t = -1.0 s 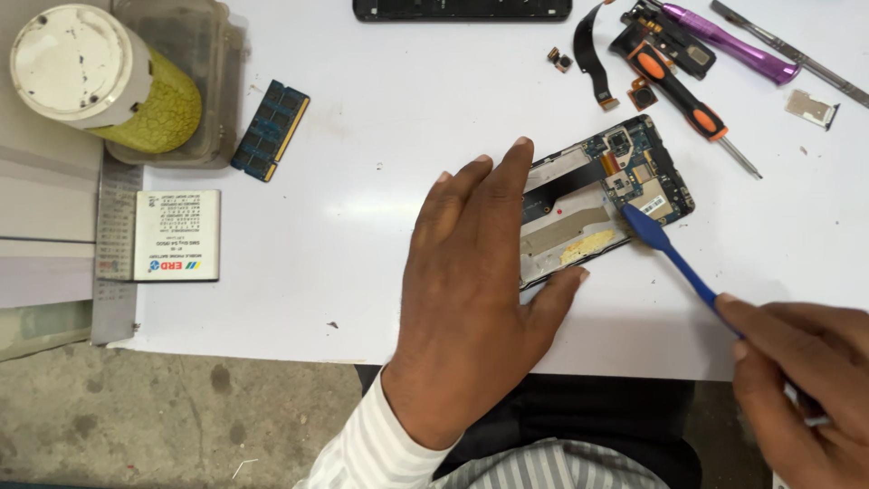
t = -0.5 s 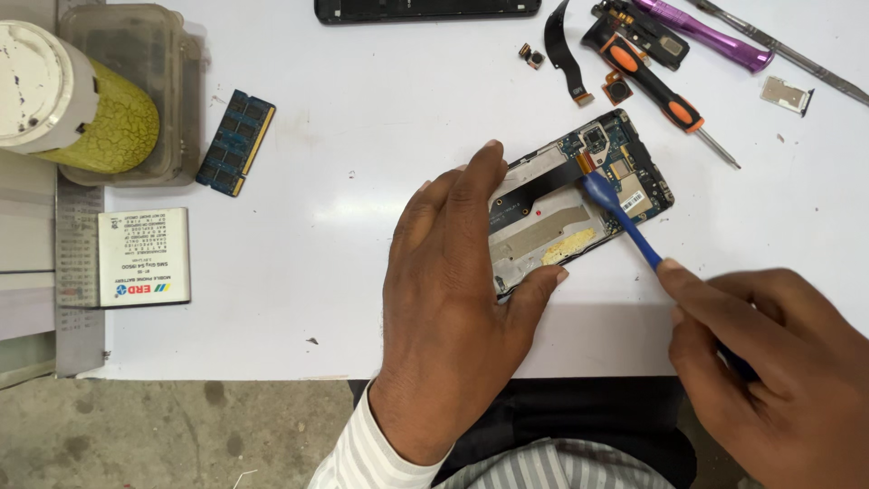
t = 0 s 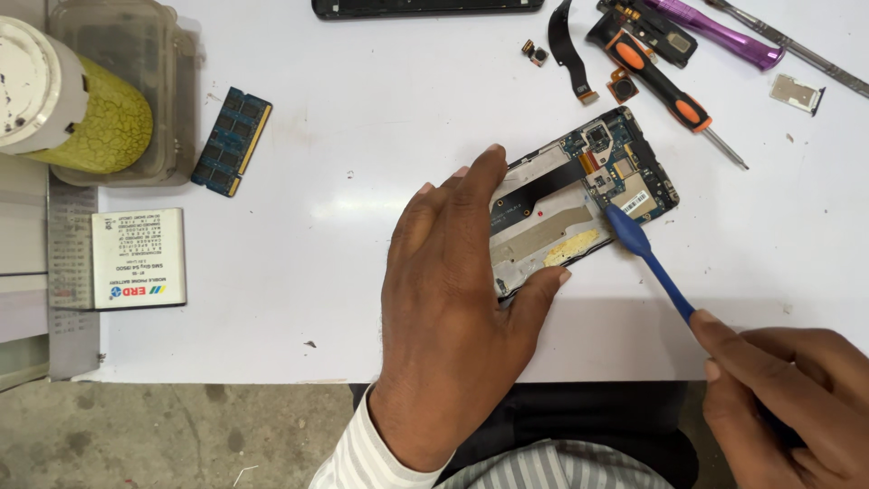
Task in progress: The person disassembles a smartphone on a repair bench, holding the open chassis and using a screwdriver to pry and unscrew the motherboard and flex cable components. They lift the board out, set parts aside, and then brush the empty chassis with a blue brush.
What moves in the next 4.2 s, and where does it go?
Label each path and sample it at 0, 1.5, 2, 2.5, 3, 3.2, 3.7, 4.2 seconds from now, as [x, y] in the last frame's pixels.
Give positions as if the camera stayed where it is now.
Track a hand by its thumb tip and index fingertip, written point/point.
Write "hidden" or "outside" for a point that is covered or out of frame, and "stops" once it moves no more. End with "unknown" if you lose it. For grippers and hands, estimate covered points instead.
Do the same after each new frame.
blue plastic brush: [668, 285] [636, 231] [648, 259] [624, 213] [648, 218] [633, 223] [636, 179] [665, 214]
right hand: [714, 365]/[708, 326] [672, 310]/[663, 257] [689, 343]/[678, 298] [663, 294]/[654, 243] [682, 302]/[679, 248] [669, 308]/[659, 257] [669, 265]/[663, 212] [699, 293]/[692, 246]

